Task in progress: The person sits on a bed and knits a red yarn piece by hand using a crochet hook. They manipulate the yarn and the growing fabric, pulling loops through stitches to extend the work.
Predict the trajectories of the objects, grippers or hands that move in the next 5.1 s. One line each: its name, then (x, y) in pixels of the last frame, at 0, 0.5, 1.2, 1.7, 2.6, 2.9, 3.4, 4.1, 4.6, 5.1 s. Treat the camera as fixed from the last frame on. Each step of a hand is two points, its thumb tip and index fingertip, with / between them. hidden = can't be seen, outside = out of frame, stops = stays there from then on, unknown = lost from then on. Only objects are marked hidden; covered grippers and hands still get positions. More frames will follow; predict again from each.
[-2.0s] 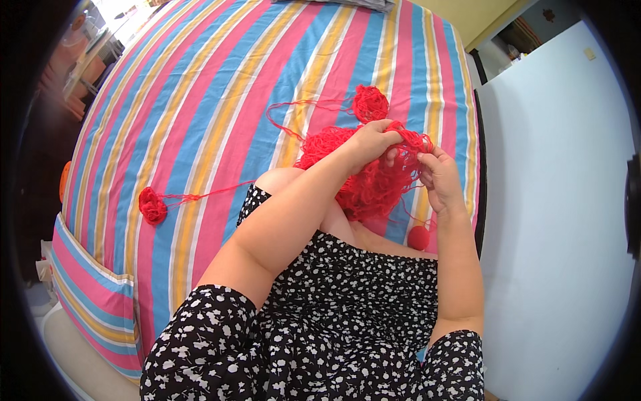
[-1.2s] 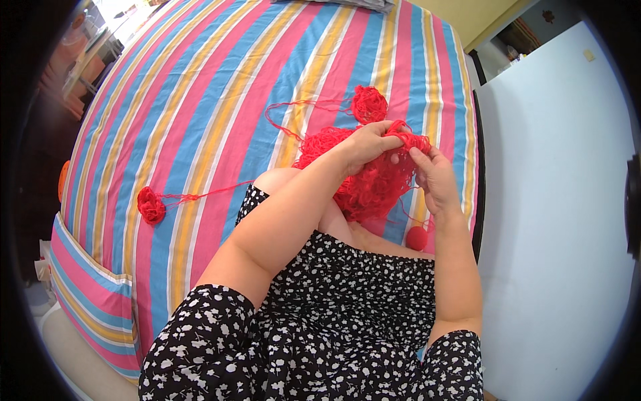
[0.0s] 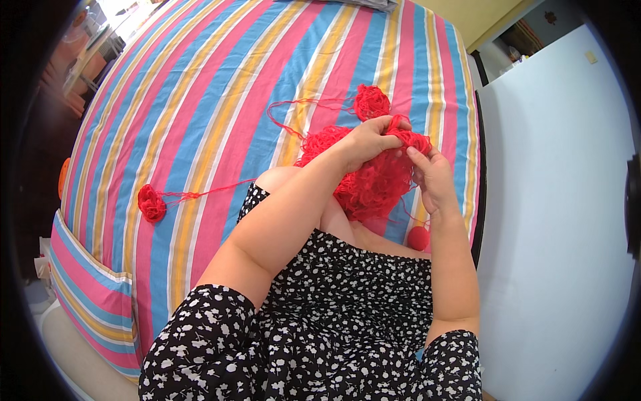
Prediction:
left hand: (403, 140)/(409, 129) (400, 145)/(409, 129) (400, 147)/(405, 131) (394, 141)/(396, 127) (396, 135)/(409, 115) (396, 135)/(409, 110) (391, 133)/(411, 113) (399, 138)/(408, 118) (391, 145)/(399, 136) (400, 132)/(400, 139)
right hand: (410, 149)/(411, 142) (414, 154)/(413, 146) (406, 154)/(411, 142) (425, 151)/(428, 148) (443, 157)/(439, 143) (456, 165)/(454, 145) (463, 165)/(462, 152) (463, 167)/(458, 157) (466, 163)/(461, 151) (462, 160)/(459, 149)

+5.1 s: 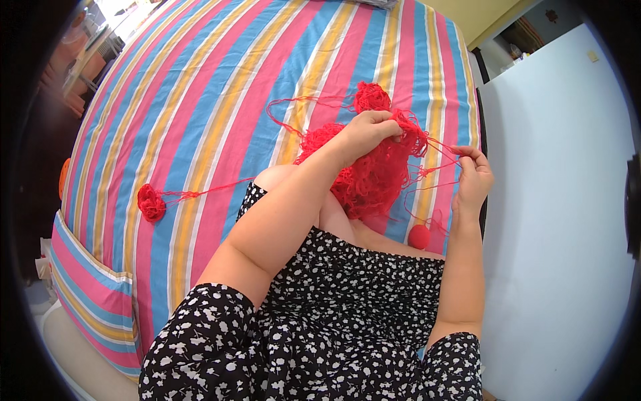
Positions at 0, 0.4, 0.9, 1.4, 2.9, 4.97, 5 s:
left hand: (399, 130)/(400, 136) (398, 121)/(388, 133) (395, 120)/(388, 131) (400, 121)/(389, 132) (382, 133)/(388, 130) (375, 120)/(387, 117) (375, 120)/(387, 118)
right hand: (463, 157)/(460, 147) (455, 152)/(453, 141) (423, 145)/(431, 135) (405, 143)/(417, 126) (481, 155)/(478, 142) (488, 187)/(488, 174) (487, 187)/(487, 175)

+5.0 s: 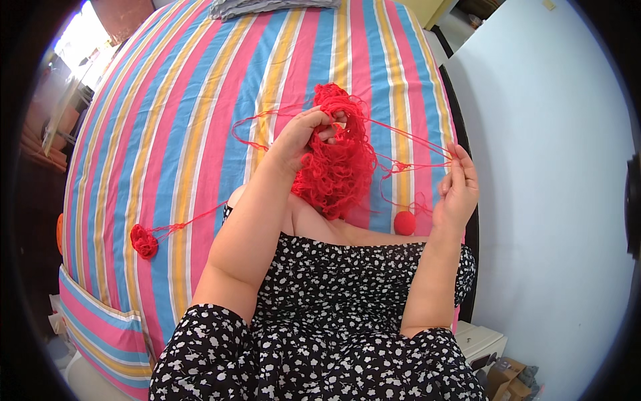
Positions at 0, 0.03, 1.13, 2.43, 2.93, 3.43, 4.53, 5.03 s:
left hand: (329, 120)/(340, 114) (329, 120)/(340, 115) (338, 124)/(342, 123) (344, 111)/(365, 114) (349, 117)/(361, 120) (353, 119)/(356, 128) (354, 128)/(357, 131) (351, 122)/(357, 123)
right hand: (457, 159)/(455, 146) (456, 159)/(454, 147) (480, 155)/(471, 158) (388, 119)/(377, 121) (376, 122)/(368, 126) (375, 126)/(366, 131) (362, 137)/(358, 131) (363, 142)/(355, 138)

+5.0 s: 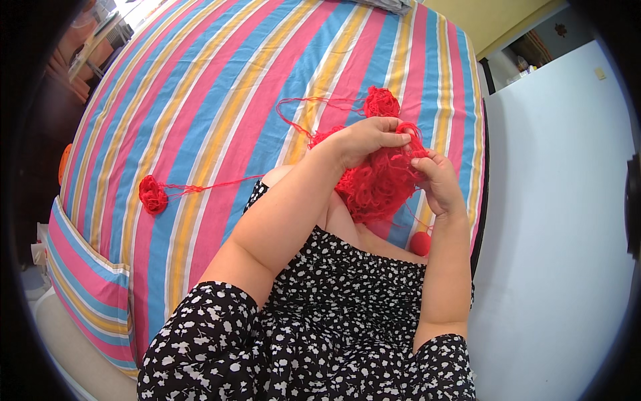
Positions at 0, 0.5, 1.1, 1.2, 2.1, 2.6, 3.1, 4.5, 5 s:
left hand: (410, 136)/(414, 138) (408, 131)/(410, 132) (409, 128)/(422, 123) (409, 127)/(421, 122) (397, 145)/(415, 114) (381, 118)/(386, 93) (373, 118)/(384, 95) (381, 136)/(400, 106) (372, 142)/(402, 113)
right hand: (415, 158)/(407, 151) (418, 160)/(410, 151) (421, 156)/(417, 144) (428, 155)/(427, 145) (473, 293)/(444, 284) (483, 350)/(476, 351) (536, 320)/(529, 320) (449, 339)/(449, 336) (420, 230)/(419, 224)

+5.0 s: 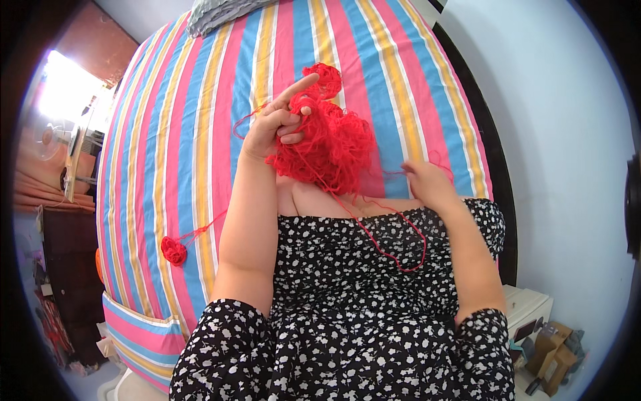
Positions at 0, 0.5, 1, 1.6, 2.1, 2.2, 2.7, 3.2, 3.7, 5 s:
left hand: (292, 121)/(309, 80) (290, 115)/(304, 76) (304, 115)/(316, 78) (297, 115)/(310, 77) (296, 116)/(311, 78) (296, 118)/(311, 79) (291, 119)/(306, 79) (290, 124)/(308, 84) (290, 123)/(308, 83) (297, 125)/(316, 87)
right hand: (407, 174)/(405, 168) (460, 138)/(456, 152) (483, 107)/(476, 112) (472, 113)/(465, 119) (375, 135)/(371, 136) (364, 130)/(359, 133) (374, 120)/(369, 122) (345, 130)/(342, 132) (394, 114)/(387, 118) (405, 175)/(418, 147)

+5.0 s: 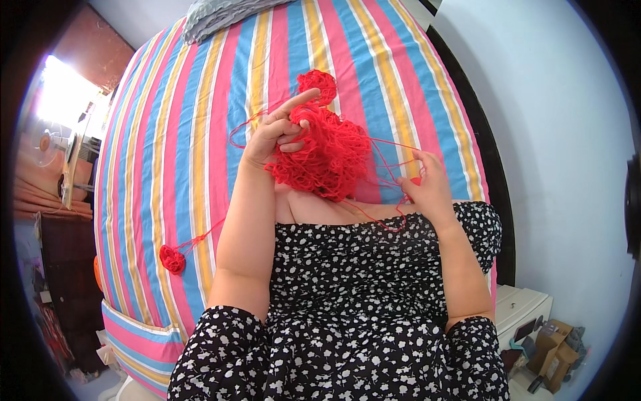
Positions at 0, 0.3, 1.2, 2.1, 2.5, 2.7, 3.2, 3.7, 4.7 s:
small round red yarn ball: (415, 185) (415, 185) (415, 185) (415, 185) (415, 185) (415, 185) (415, 185) (408, 182) (397, 177)
right hand: (402, 180)/(415, 152) (390, 199)/(401, 167) (453, 184)/(449, 183) (447, 223)/(450, 185) (455, 232)/(466, 202) (455, 235)/(463, 207) (386, 196)/(388, 181) (392, 175)/(392, 174) (398, 188)/(394, 151)

